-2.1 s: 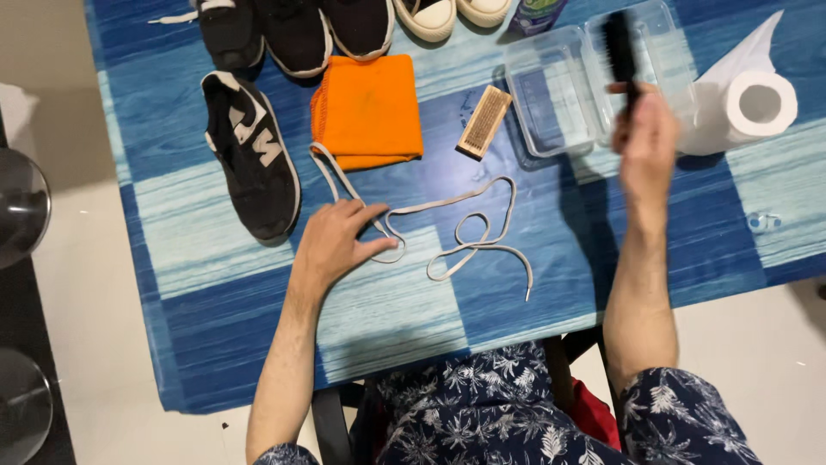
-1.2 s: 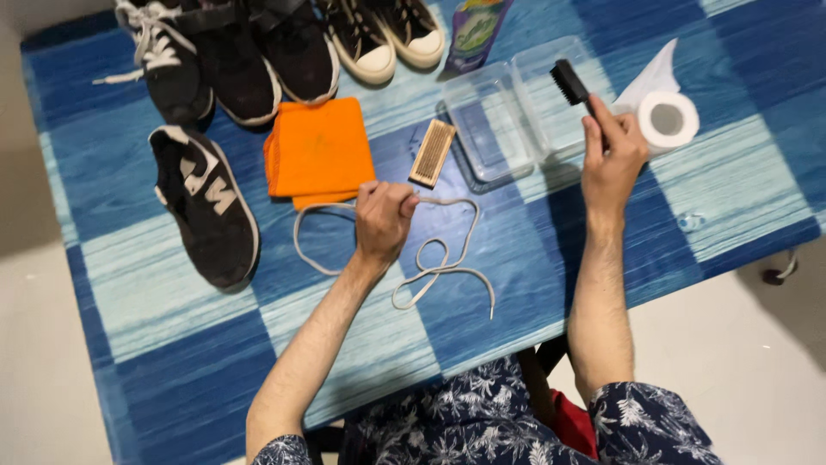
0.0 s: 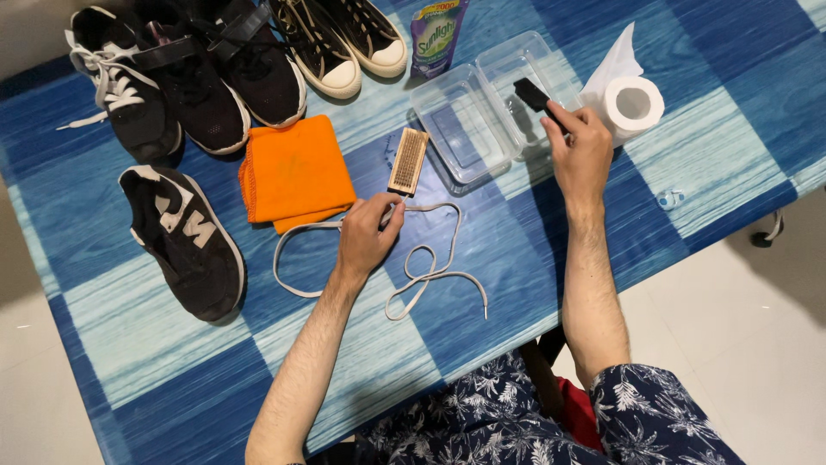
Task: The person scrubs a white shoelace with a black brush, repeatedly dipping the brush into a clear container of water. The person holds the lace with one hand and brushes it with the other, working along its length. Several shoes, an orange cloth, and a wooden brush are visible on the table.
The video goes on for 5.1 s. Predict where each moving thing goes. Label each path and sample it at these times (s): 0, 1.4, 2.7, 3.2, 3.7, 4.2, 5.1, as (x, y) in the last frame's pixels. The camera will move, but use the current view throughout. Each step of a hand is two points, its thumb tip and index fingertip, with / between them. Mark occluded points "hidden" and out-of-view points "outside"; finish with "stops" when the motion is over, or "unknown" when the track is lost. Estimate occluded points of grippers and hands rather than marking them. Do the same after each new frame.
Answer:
left hand: (406, 206)/(403, 202) (407, 207)/(407, 201) (409, 207)/(409, 201) (408, 207)/(408, 200) (408, 208)/(409, 200) (409, 209)/(410, 201) (382, 186)/(382, 184)
right hand: (544, 119)/(549, 103) (548, 130)/(548, 110) (551, 123)/(553, 108) (548, 123)/(548, 109) (555, 125)/(553, 108) (552, 126)/(551, 108) (581, 115)/(565, 109)

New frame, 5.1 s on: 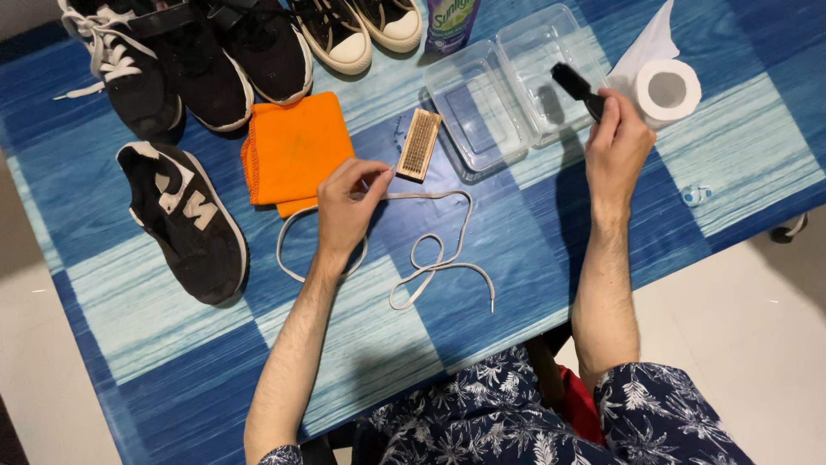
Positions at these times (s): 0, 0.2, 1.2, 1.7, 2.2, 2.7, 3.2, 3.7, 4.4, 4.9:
black handled brush: (586, 96) (591, 95) (588, 91) (596, 84) (512, 103) (448, 160) (375, 184) (355, 198) (363, 216) (360, 236)
white shoelace: (436, 195) (436, 196) (440, 195) (437, 198) (428, 200) (419, 204) (379, 208) (365, 214) (362, 252) (362, 240)
left hand: (391, 173)/(391, 171) (391, 172)/(393, 167) (417, 174)/(409, 171) (418, 168)/(421, 166) (406, 167)/(403, 156) (377, 183)/(375, 172) (330, 199)/(327, 188) (317, 211)/(305, 194) (280, 215)/(307, 201) (323, 236)/(320, 224)
right hand: (609, 102)/(592, 94) (609, 105)/(598, 93) (613, 106)/(602, 98) (614, 109)/(616, 103) (533, 130)/(523, 110) (475, 167)/(450, 158) (404, 188)/(384, 178) (379, 201)/(363, 186) (387, 217)/(370, 197) (386, 230)/(368, 218)

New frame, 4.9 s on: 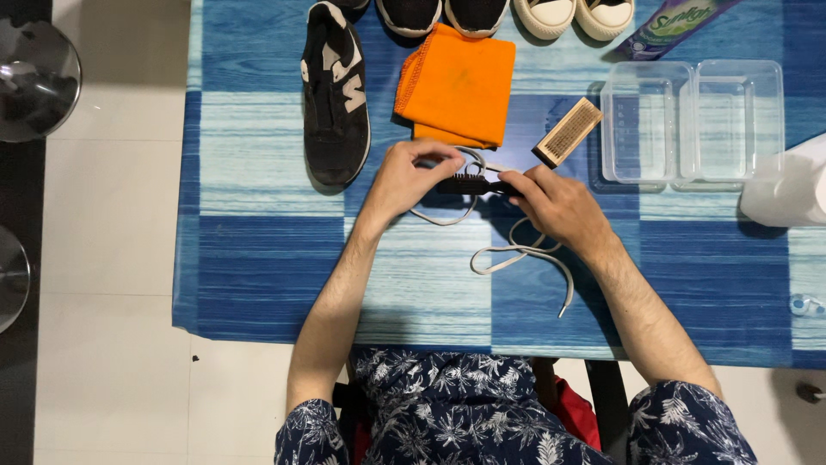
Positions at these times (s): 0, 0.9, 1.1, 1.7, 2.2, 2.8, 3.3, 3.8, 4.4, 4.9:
black handled brush: (488, 187) (492, 176) (492, 179) (482, 183) (486, 178) (488, 173) (501, 164) (492, 142) (514, 136) (538, 128)
white shoelace: (493, 191) (510, 176) (510, 174) (509, 171) (513, 171) (513, 172) (491, 175) (474, 202) (490, 221) (495, 216)
left hand: (461, 170)/(462, 158) (448, 176)/(439, 157) (450, 179)/(451, 170) (454, 179)/(455, 169) (449, 176)/(452, 167) (438, 177)/(441, 169) (431, 184)/(436, 179) (443, 190)/(451, 187) (438, 172)/(443, 176) (443, 182)/(451, 168)
right hand: (513, 194)/(506, 174) (508, 200)/(505, 177) (510, 203)/(506, 179) (499, 207)/(498, 186) (499, 205)/(501, 186) (498, 203)/(502, 189) (504, 201)/(506, 185) (503, 173)/(481, 172) (496, 191)/(494, 181) (503, 184)/(523, 174)

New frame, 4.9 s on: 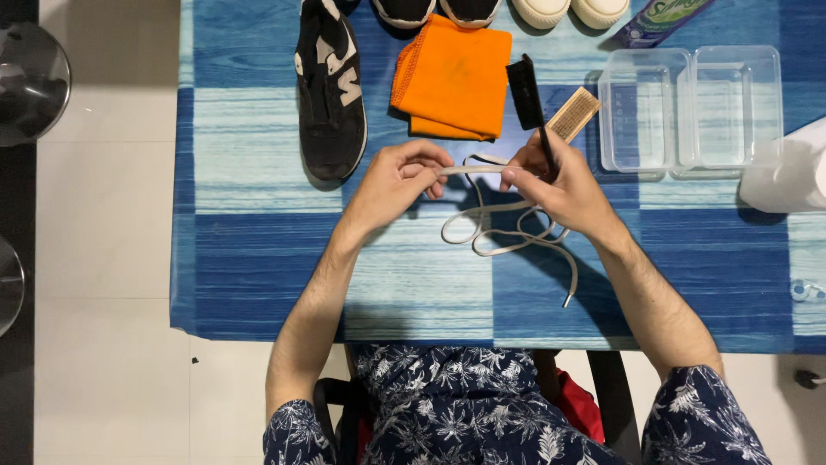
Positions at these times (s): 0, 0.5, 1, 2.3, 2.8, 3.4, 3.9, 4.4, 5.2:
black handled brush: (537, 118) (497, 132) (478, 200) (477, 196) (486, 186) (483, 189) stops
white shoelace: (494, 208) (491, 204) (500, 188) (500, 178) (503, 170) (501, 171) (500, 173) (502, 172) (491, 175)
left hand: (441, 174)/(449, 160) (461, 213)/(467, 206) (446, 205)/(453, 196) (448, 197)/(453, 191) (451, 196)/(450, 197) (450, 196)/(449, 173) (448, 191)/(448, 182) (444, 197)/(441, 185) (441, 201)/(439, 198)
right hand: (502, 175)/(522, 164) (487, 179)/(508, 163) (485, 217)/(504, 212) (485, 211)/(494, 200) (491, 202)/(499, 194) (484, 203)/(495, 195) (481, 206)/(491, 202) stops

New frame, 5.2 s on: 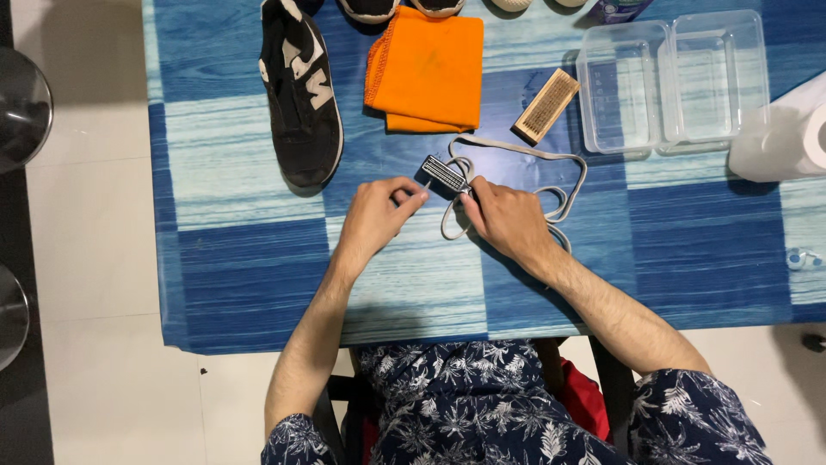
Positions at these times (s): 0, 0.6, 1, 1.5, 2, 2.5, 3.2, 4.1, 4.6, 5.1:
black handled brush: (461, 185) (460, 183) (462, 185) (473, 169) (470, 170) (462, 182) (473, 171) (464, 181) (478, 168) (476, 181)
white shoelace: (471, 168) (464, 165) (457, 160) (453, 188) (457, 190) (451, 201) (447, 197) (455, 210) (460, 203) (467, 205)
left hand: (422, 199)/(421, 196) (423, 185)/(431, 181) (423, 178)/(430, 174) (421, 178)/(427, 186) (425, 181)/(426, 188) (422, 188)/(422, 195) (408, 171)/(409, 186) (440, 184)/(449, 181) (431, 175)/(436, 171) (422, 171)/(424, 176)
right hand: (464, 198)/(478, 197) (462, 199)/(474, 195) (466, 199)/(479, 196) (474, 187)/(488, 186) (470, 187)/(484, 186) (463, 200)/(477, 194) (473, 186)/(487, 183) (467, 199)/(479, 193) (479, 183)/(490, 185) (467, 208)/(486, 196)

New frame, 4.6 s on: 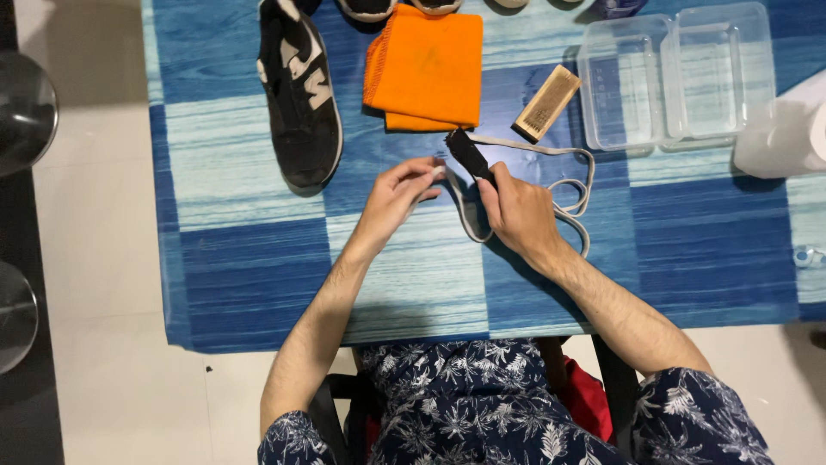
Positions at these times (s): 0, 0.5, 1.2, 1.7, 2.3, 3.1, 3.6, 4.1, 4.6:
black handled brush: (479, 168) (477, 181) (496, 156) (468, 192) (484, 168) (474, 173) (481, 165) (490, 158) (491, 156)
white shoelace: (461, 203) (468, 205) (467, 186) (476, 162) (498, 157) (488, 156) (502, 158) (506, 145) (507, 146)
left hand: (432, 175)/(437, 171) (423, 172)/(424, 177) (453, 197)/(466, 195) (445, 189)/(453, 169) (447, 190)/(456, 169) (439, 179)/(444, 170) (437, 174)/(440, 163) stops
right hand: (480, 183)/(492, 185) (468, 208)/(487, 196) (500, 163)/(510, 165) (472, 203)/(491, 197) (484, 182)/(501, 181) (477, 189)/(493, 190) (483, 180)/(500, 186) (493, 175)/(506, 182) (496, 171)/(506, 177)

